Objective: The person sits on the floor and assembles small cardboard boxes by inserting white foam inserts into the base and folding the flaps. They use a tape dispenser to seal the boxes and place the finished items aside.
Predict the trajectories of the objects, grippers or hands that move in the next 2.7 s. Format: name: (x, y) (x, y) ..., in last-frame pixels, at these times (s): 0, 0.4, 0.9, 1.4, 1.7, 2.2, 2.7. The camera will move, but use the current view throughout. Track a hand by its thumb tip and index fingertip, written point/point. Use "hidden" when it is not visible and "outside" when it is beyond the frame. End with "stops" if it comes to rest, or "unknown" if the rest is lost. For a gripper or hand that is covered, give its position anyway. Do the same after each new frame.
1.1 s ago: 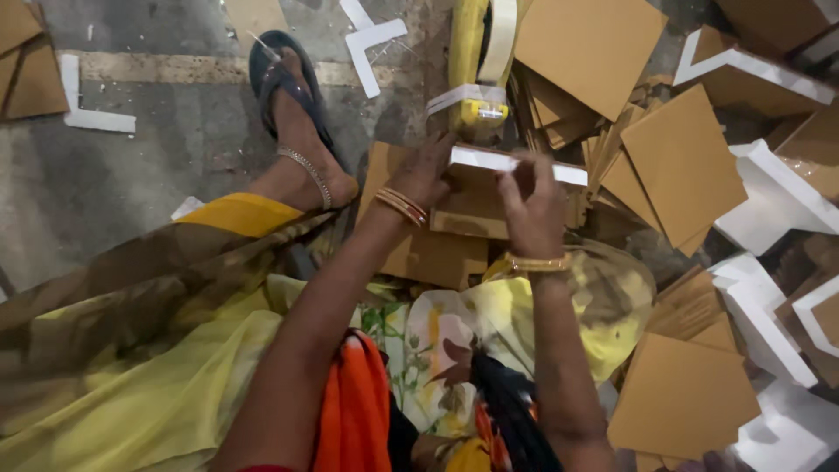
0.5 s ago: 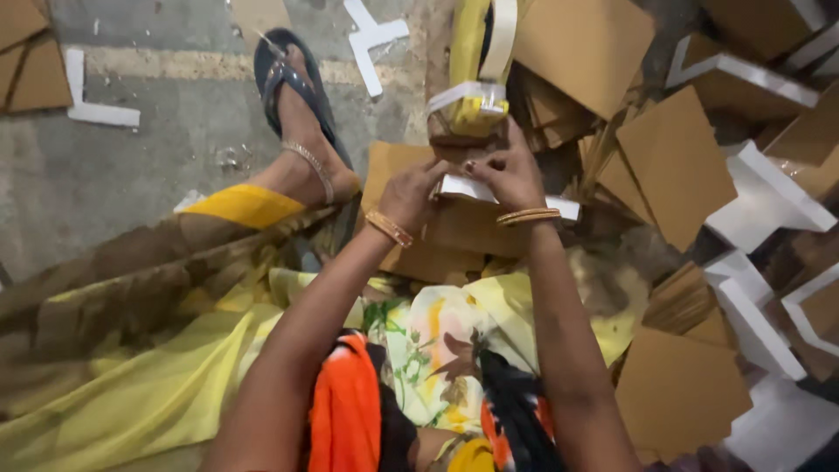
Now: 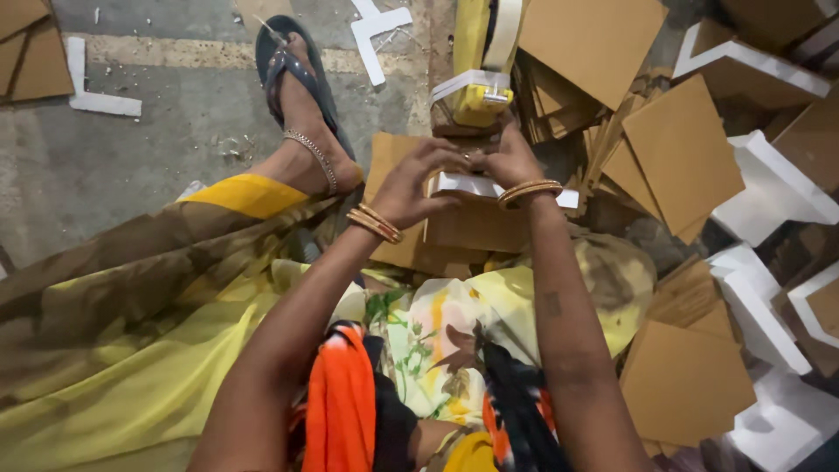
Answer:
left hand: (451, 202)/(456, 164) (461, 200)/(476, 165) (466, 195)/(474, 161) (440, 194)/(445, 162) (439, 199)/(444, 164) (463, 203)/(474, 143) (449, 189)/(434, 132)
right hand: (471, 161)/(487, 108) (472, 151)/(479, 113) (471, 148)/(484, 109) (477, 141)/(494, 109) (481, 172)/(511, 122) (509, 212)/(506, 176) (540, 204)/(536, 169)

